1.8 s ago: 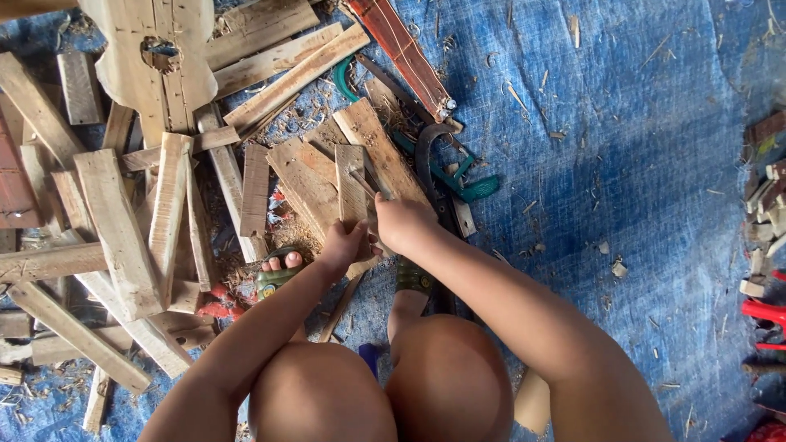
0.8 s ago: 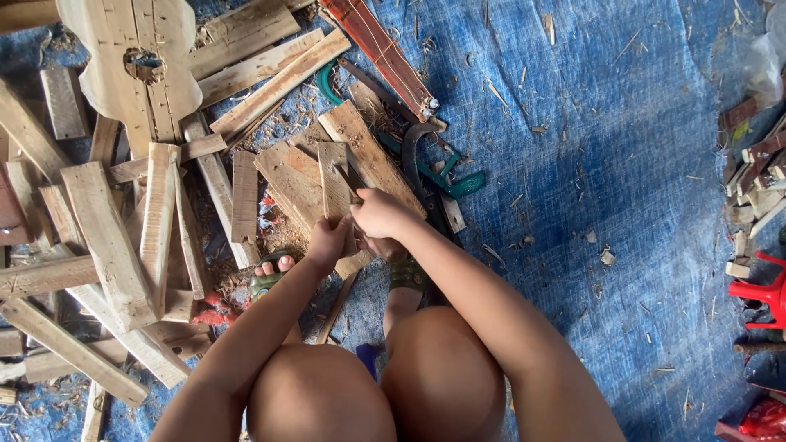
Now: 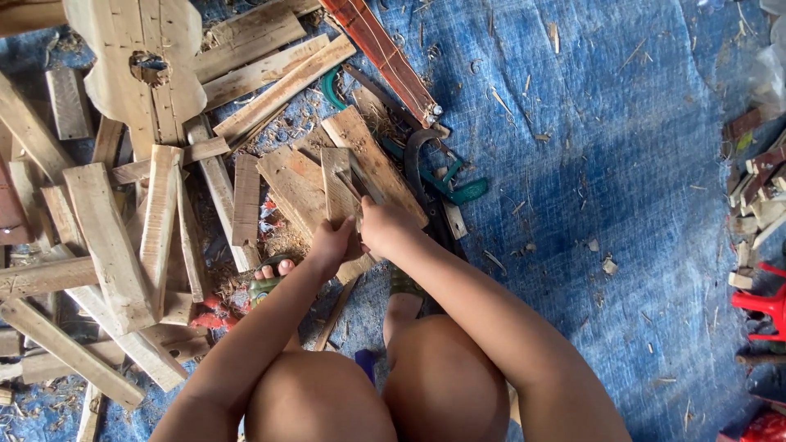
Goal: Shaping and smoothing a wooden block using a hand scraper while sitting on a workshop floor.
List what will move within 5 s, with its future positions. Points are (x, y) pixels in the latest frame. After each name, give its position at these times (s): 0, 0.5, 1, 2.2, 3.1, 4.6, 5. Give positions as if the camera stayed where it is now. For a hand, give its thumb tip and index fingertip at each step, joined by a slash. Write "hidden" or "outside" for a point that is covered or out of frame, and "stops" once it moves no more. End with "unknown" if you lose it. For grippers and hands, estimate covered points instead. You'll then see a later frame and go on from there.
small flat wooden slat: (339, 196) (346, 221) (348, 214) (343, 220) (339, 228) (335, 222) (335, 217)
wooden-handled chisel: (364, 201) (391, 219) (389, 233) (406, 227) (380, 226) (382, 228) (387, 222)
left hand: (364, 216)/(353, 229) (356, 243)/(348, 248) (357, 241)/(348, 244) (340, 248)/(332, 250) (336, 257)/(324, 272) (335, 252)/(320, 269) (333, 248)/(321, 264)
right hand: (363, 231)/(369, 202) (385, 224)/(391, 206) (394, 243)/(391, 222) (411, 239)/(404, 222) (379, 238)/(390, 231) (370, 226)/(383, 222) (400, 240)/(390, 212)

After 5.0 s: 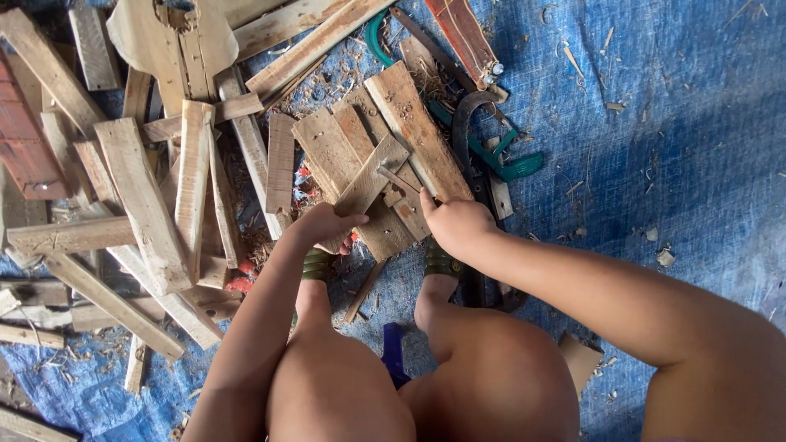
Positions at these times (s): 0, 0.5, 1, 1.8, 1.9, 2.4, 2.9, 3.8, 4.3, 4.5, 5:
small flat wooden slat: (365, 185) (371, 190) (370, 195) (371, 191) (370, 193) (367, 191) (369, 191) (374, 211) (366, 194) (366, 193) (371, 190)
wooden-handled chisel: (422, 199) (455, 215) (453, 205) (432, 209) (436, 199) (429, 206) (434, 198) (464, 212) (435, 243) (438, 233) (432, 212)
left hand: (361, 220)/(346, 233) (364, 222)/(344, 233) (363, 225)/(344, 232) (367, 227)/(347, 237) (365, 227)/(345, 237) (364, 226)/(344, 236) (366, 227)/(345, 236) (362, 238)/(343, 237) (361, 206)/(358, 223) (358, 209)/(360, 220) (365, 214)/(364, 225)
right hand: (436, 221)/(427, 188) (463, 233)/(474, 229) (473, 212)/(482, 207) (441, 243)/(448, 237) (467, 209)/(467, 209) (420, 225)/(441, 229) (425, 219)/(451, 222) (448, 214)/(453, 245) (438, 268)/(436, 232) (439, 252)/(434, 220) (435, 227)/(433, 208)

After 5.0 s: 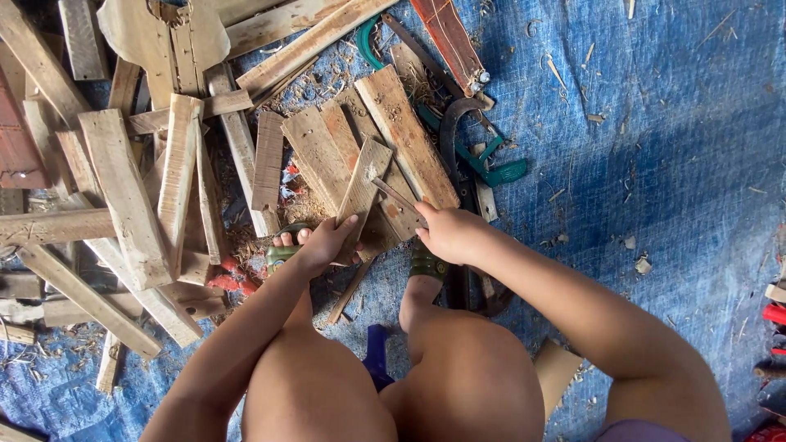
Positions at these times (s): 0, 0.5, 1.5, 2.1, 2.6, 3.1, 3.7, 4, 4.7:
wooden-handled chisel: (420, 214) (398, 192) (401, 197) (400, 192) (397, 205) (418, 179) (423, 176) (417, 178) (391, 183)
left hand: (355, 216)/(354, 228) (375, 210)/(370, 228) (376, 207)/(370, 225) (372, 207)/(370, 224) (369, 204)/(368, 219) (359, 206)/(359, 222) stops
right hand: (422, 229)/(421, 210) (419, 214)/(409, 189) (407, 218)/(408, 196) (415, 217)/(409, 192) (387, 213)/(397, 207) (447, 186)/(425, 169) (441, 189)/(432, 174) (442, 183)/(425, 172) (408, 200)/(402, 198)

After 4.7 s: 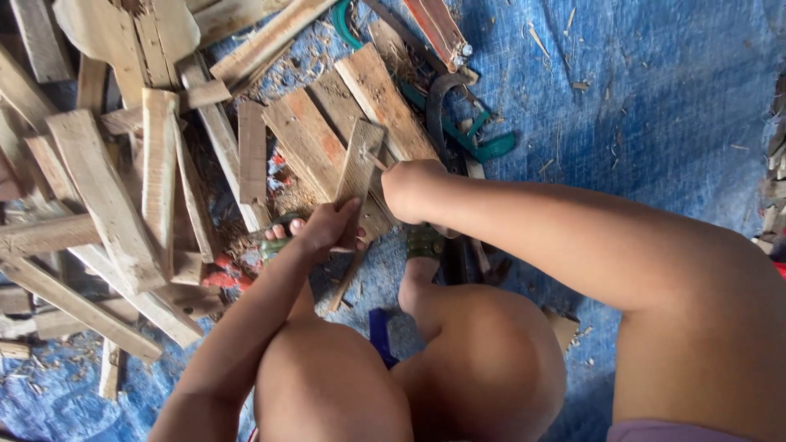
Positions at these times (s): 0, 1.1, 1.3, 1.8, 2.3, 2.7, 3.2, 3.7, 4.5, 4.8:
small flat wooden slat: (356, 176) (357, 173) (359, 178) (354, 178) (351, 182) (354, 176) (357, 171) (381, 227) (348, 178) (347, 174)
wooden-handled chisel: (386, 169) (408, 178) (419, 186) (425, 194) (418, 175) (413, 178) (408, 184) (412, 178) (421, 211) (419, 208)
left hand: (359, 194)/(357, 211) (361, 197)/(360, 212) (360, 198)/(359, 216) (351, 195)/(348, 208) (345, 201)/(336, 216) (348, 200)/(340, 214) (357, 195)/(348, 213) (383, 238)/(370, 257) (346, 202)/(339, 216) (345, 200)/(337, 213)
right hand: (405, 186)/(397, 184) (397, 178)/(404, 164) (411, 186)/(407, 180) (426, 207)/(416, 181) (427, 190)/(420, 177) (405, 187)/(412, 167) (424, 204)/(412, 175) (401, 173)/(399, 177) (416, 223)/(412, 194) (415, 218)/(412, 188)

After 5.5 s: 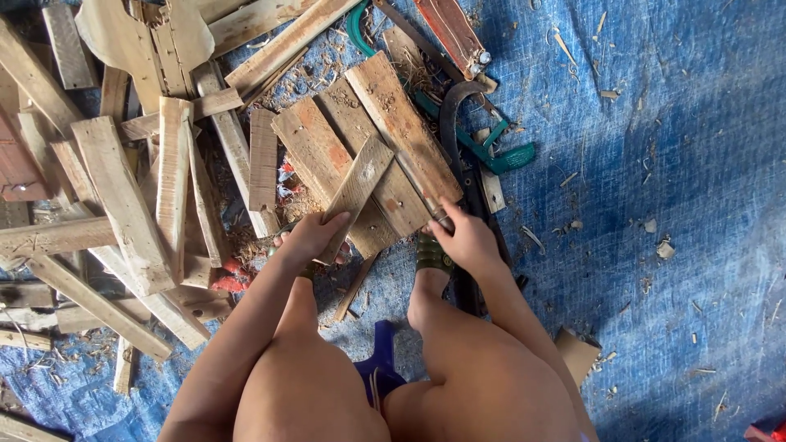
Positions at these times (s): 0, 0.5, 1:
small flat wooden slat: (354, 194) (355, 174) (351, 188)
wooden-handled chisel: (440, 217) (460, 210) (481, 210)
left hand: (348, 216)/(343, 228) (337, 201)/(325, 197) (328, 205)/(324, 239)
right hand: (431, 226)/(440, 201) (451, 220)/(465, 204) (469, 209)/(485, 201)

